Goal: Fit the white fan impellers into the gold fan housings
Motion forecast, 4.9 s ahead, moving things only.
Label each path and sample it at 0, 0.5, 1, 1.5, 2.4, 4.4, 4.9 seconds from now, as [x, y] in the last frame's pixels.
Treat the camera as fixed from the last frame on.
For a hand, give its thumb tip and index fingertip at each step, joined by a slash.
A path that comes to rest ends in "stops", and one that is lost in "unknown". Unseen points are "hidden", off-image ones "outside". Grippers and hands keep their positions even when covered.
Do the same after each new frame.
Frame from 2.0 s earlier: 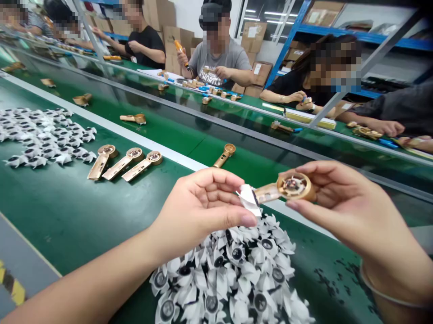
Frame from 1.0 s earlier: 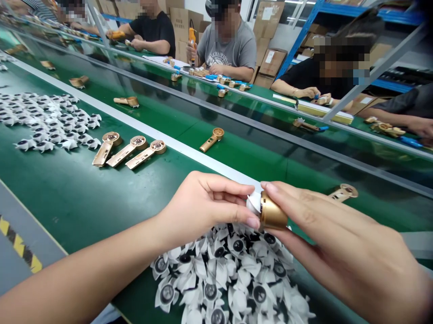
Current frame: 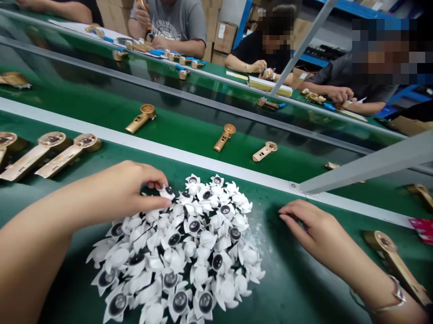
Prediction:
gold fan housing: [265, 151] [265, 151] [265, 151] [265, 151] [197, 177] [230, 134] [230, 134]
white fan impeller: [166, 193] [190, 181] [199, 202] [196, 190] [178, 177] hidden hidden
white fan impeller: hidden hidden hidden hidden hidden [157, 180] [205, 180]
left hand: [172, 202]/[168, 190] [196, 199]/[195, 175] [206, 224]/[209, 197] [201, 209]/[204, 185] [189, 205]/[189, 151] [171, 185]/[159, 182] [217, 193]/[200, 161]
right hand: [285, 218]/[279, 216] [275, 214]/[271, 214] [213, 204]/[204, 203] [225, 196]/[203, 188] [195, 200]/[194, 158] [273, 213]/[272, 214] [233, 179]/[232, 194]

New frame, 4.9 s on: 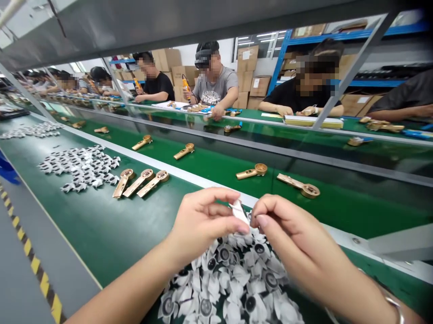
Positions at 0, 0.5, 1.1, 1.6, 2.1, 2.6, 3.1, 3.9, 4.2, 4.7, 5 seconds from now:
gold fan housing: [299, 185] [299, 185] [267, 175] [246, 214] [237, 221] [230, 218] [220, 216] [275, 205] [268, 190] [263, 185] [263, 185]
white fan impeller: [239, 213] [251, 222] [228, 199] [233, 204] [236, 213] [234, 213] [231, 216] [274, 187] hidden hidden hidden
left hand: [248, 224]/[237, 199] [259, 248]/[254, 210] [232, 208]/[228, 189] [239, 220]/[234, 196] [240, 228]/[242, 200] [242, 229]/[240, 200] [238, 230]/[238, 202] [206, 194]/[202, 200] [204, 235]/[209, 223] [209, 219]/[207, 212] unknown
right hand: [260, 216]/[260, 228] [258, 217]/[261, 230] [273, 181]/[280, 176] [258, 225]/[261, 196] [253, 229]/[245, 195] [257, 229]/[246, 196] [259, 236]/[242, 201] [273, 185]/[276, 183] [281, 187]/[290, 191] [371, 298]/[361, 291] [391, 323]/[377, 314]

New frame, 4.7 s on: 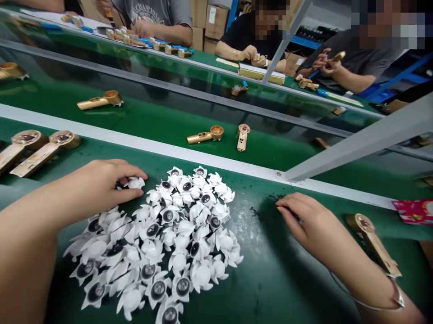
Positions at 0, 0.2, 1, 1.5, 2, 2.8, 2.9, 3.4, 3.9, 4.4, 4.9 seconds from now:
gold fan housing: [243, 137] [243, 137] [243, 137] [243, 137] [243, 137] [146, 148] [139, 143] [103, 120] [64, 99] [90, 127] [198, 123]
white fan impeller: [135, 184] [140, 184] [176, 187] [165, 189] [146, 163] [121, 143] [122, 143] [131, 147] [128, 147] [137, 156] hidden
right hand: [280, 211]/[275, 208] [287, 222]/[281, 219] [228, 199]/[222, 205] [183, 192]/[170, 191] [195, 119]/[211, 119] [146, 177]/[156, 189] [146, 173]/[157, 188] [145, 176]/[157, 193] [147, 181]/[153, 194] [147, 190]/[150, 190] [208, 140]/[217, 141]

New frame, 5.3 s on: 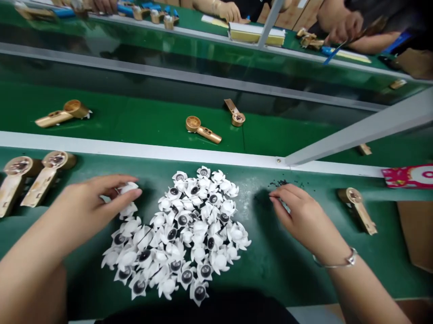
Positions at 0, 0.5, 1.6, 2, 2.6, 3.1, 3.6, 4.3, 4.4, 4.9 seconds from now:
gold fan housing: [235, 112] [235, 112] [235, 112] [235, 112] [236, 136] [265, 161] [225, 208] [231, 202] [226, 203] [235, 136]
white fan impeller: [128, 189] hidden [182, 214] [158, 194] hidden hidden [184, 202] [192, 209] [192, 209] hidden
right hand: [274, 199]/[271, 198] [271, 209]/[268, 205] [204, 236]/[180, 229] [190, 128]/[201, 111] [209, 137]/[221, 116] [262, 162]/[264, 133] [214, 222]/[207, 177] [219, 223]/[202, 185] [216, 225]/[197, 192] [230, 124]/[240, 121]

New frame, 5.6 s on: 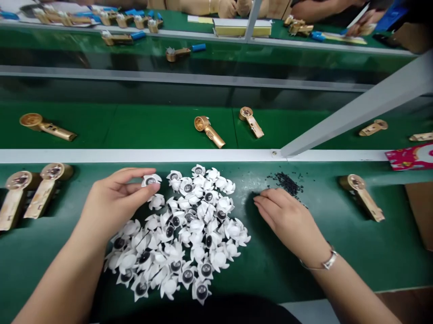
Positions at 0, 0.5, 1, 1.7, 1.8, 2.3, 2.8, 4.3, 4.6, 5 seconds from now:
gold fan housing: [251, 121] [251, 121] [251, 121] [251, 121] [226, 120] [215, 167] [212, 170] [212, 131] stops
white fan impeller: [152, 182] [164, 195] [159, 201] [144, 190] [140, 191] [136, 182] [137, 186] hidden hidden hidden
left hand: [160, 184]/[157, 172] [168, 208]/[167, 176] [161, 213]/[165, 186] [146, 194]/[146, 174] [142, 193]/[143, 174] [142, 188]/[138, 173] [142, 193]/[137, 178] [160, 198]/[161, 182] [156, 195]/[148, 189] [154, 200]/[156, 187]
right hand: [262, 206]/[256, 202] [217, 197]/[213, 200] [173, 198]/[165, 201] [199, 129]/[207, 121] [205, 120]/[217, 122] [166, 183]/[170, 180] [171, 192]/[169, 181] [265, 189]/[262, 186] [256, 197]/[254, 199] [214, 194]/[210, 197]

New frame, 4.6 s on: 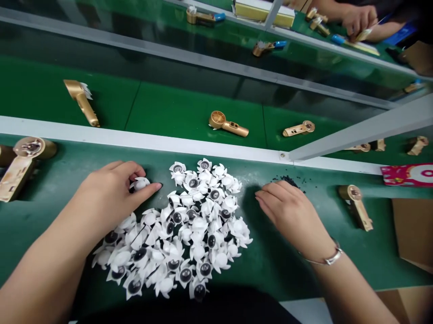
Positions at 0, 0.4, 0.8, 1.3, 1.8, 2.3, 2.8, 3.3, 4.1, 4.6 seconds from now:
gold fan housing: [299, 129] [299, 129] [299, 129] [299, 129] [299, 129] [239, 112] [161, 175] [155, 180] [218, 121] [215, 118]
white fan impeller: [140, 184] [155, 190] [162, 197] [159, 196] [153, 185] [139, 179] [139, 183] [138, 184] hidden hidden
left hand: [156, 188]/[147, 181] [160, 198]/[161, 182] [163, 212]/[166, 181] [166, 210]/[163, 179] [154, 192]/[158, 168] [137, 182]/[140, 156] [144, 197]/[144, 166] [149, 198]/[142, 168] [163, 182]/[186, 171] [169, 185]/[171, 168]
right hand: [262, 199]/[258, 201] [225, 195]/[221, 198] [177, 194]/[168, 198] [175, 195]/[170, 198] [221, 145]/[227, 136] [232, 125]/[235, 123] [170, 190]/[168, 181] [172, 194]/[166, 166] [223, 135]/[224, 115] [264, 199]/[261, 197]

